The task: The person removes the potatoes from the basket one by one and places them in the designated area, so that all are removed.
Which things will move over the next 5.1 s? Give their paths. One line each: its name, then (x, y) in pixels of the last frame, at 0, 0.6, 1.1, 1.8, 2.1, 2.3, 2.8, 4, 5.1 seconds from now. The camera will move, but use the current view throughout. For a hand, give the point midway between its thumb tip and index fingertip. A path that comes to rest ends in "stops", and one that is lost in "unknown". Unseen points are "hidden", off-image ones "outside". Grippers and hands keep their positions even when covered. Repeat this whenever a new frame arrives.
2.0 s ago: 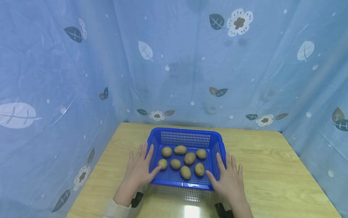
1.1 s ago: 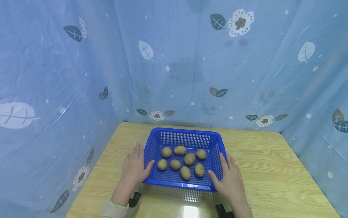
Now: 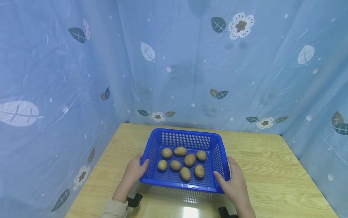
right hand: (223, 164) (224, 165) (223, 165) (223, 159) (223, 156) (223, 154) (222, 151) (218, 146) (212, 141)

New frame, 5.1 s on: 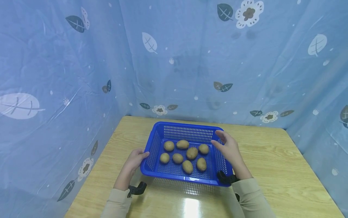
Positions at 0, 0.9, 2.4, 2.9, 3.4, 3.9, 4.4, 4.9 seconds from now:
right hand: (216, 136) (211, 135) (209, 136) (209, 138) (209, 141) (208, 143) (208, 147) (207, 148)

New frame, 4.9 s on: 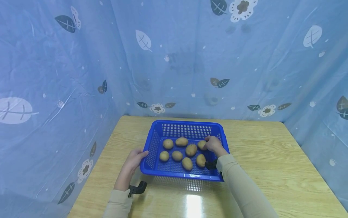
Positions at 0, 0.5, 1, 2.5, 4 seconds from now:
small yellow-brown potato: (202, 145) (202, 145) (201, 145) (202, 140) (202, 130)
right hand: (206, 145) (205, 145) (203, 145) (203, 140) (202, 129)

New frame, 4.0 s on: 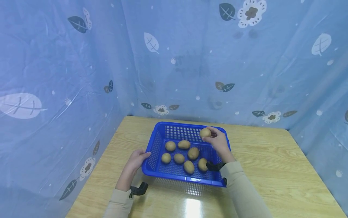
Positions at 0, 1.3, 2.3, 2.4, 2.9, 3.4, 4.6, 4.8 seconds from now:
small yellow-brown potato: (206, 133) (231, 128) (241, 135) (242, 135) (243, 139) (243, 144) (241, 148) (241, 148)
right hand: (206, 133) (232, 127) (244, 133) (245, 134) (247, 138) (247, 142) (244, 146) (245, 146)

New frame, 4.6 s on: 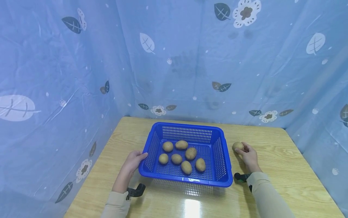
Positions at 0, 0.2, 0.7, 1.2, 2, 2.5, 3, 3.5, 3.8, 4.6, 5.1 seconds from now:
right hand: (242, 146) (242, 146) (243, 147) (244, 146) (244, 147) (247, 147) (251, 143) (250, 139) (248, 136) (238, 129) (230, 128)

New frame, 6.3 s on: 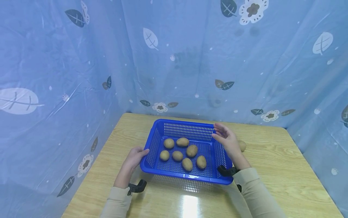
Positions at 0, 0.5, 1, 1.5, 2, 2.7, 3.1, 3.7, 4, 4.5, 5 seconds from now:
right hand: (216, 129) (211, 129) (208, 131) (203, 137) (202, 142) (202, 150) (202, 154) (203, 158) (203, 160) (202, 161) (201, 162)

